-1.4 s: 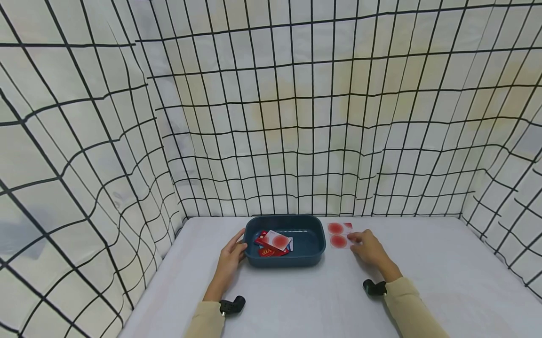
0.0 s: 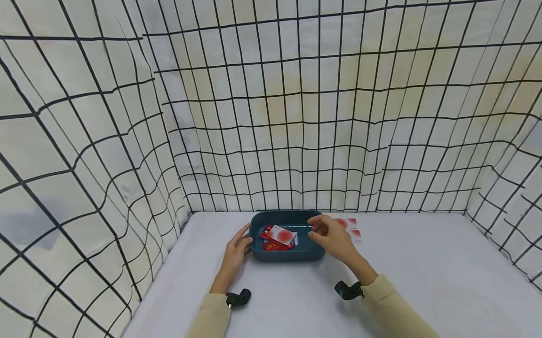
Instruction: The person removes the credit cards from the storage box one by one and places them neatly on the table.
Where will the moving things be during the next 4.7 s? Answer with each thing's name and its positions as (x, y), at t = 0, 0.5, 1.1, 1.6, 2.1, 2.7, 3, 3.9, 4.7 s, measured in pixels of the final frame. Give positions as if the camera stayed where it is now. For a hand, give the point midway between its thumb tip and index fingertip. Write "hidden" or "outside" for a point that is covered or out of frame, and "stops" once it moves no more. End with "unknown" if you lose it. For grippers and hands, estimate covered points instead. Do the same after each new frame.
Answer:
right hand: (299, 227) (277, 229) (269, 226) (269, 231) (270, 235) (274, 236) (274, 236) (275, 230) (270, 231)

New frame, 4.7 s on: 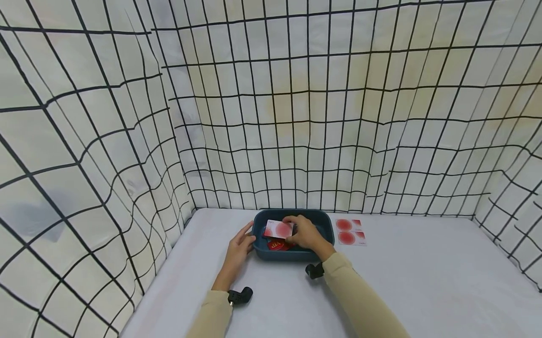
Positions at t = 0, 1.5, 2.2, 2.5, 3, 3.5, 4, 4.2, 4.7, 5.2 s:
white card with red circle: (279, 229) (298, 215) (322, 214) (329, 216) (341, 220) (355, 223) (363, 225) (366, 227) (371, 227) (378, 228)
right hand: (274, 230) (294, 213) (319, 213) (325, 215) (336, 219) (350, 222) (356, 223) (360, 223) (367, 225) (374, 226)

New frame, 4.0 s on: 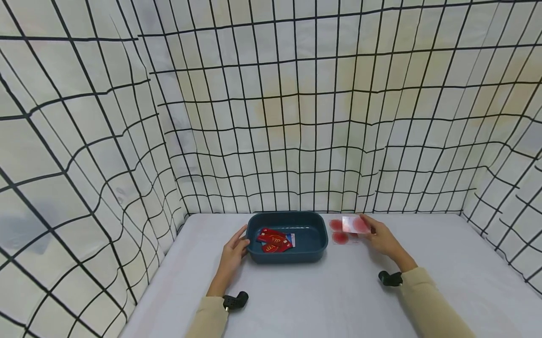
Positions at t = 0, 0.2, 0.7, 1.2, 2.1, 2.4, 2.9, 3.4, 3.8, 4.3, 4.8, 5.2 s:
white card with red circle: (356, 224) (359, 226) (364, 226) stops
right hand: (349, 222) (353, 223) (359, 224) stops

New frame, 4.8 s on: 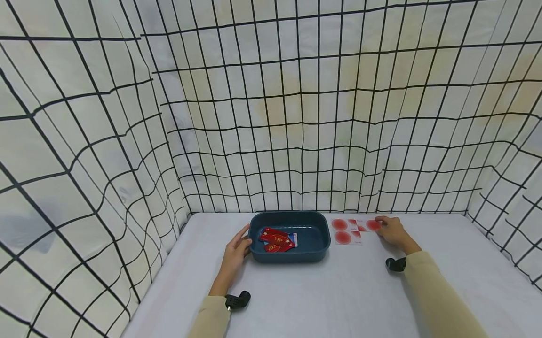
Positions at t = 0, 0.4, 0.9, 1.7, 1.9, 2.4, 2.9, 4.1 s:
red VIP card: (274, 237) (274, 237) (274, 237) (274, 237) (273, 237) (274, 236) (275, 235) (279, 227)
right hand: (365, 225) (366, 223) (322, 212) (267, 234) (268, 237) (270, 237) (271, 237) (274, 225)

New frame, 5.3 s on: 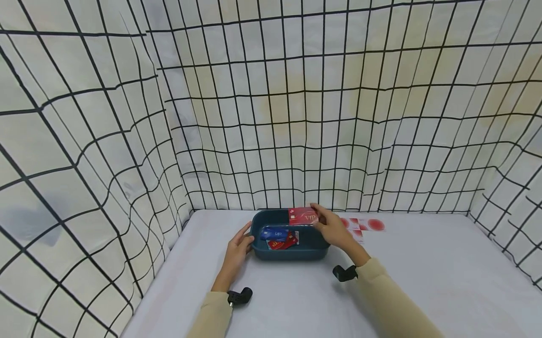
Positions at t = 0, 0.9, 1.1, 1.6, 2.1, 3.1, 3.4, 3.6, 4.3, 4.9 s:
red VIP card: (303, 216) (328, 224) (334, 225) (348, 224) (360, 224) (374, 228) (378, 230) (380, 233) stops
right hand: (301, 212) (326, 220) (332, 222) (346, 222) (357, 221) (371, 228) (376, 230) (378, 231) stops

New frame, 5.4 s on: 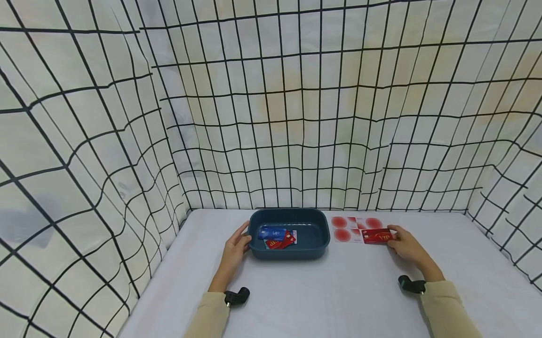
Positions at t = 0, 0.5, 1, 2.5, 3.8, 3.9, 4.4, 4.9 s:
right hand: (377, 233) (376, 234) (374, 237) (369, 233) (284, 228) (280, 229) (266, 228) (266, 227)

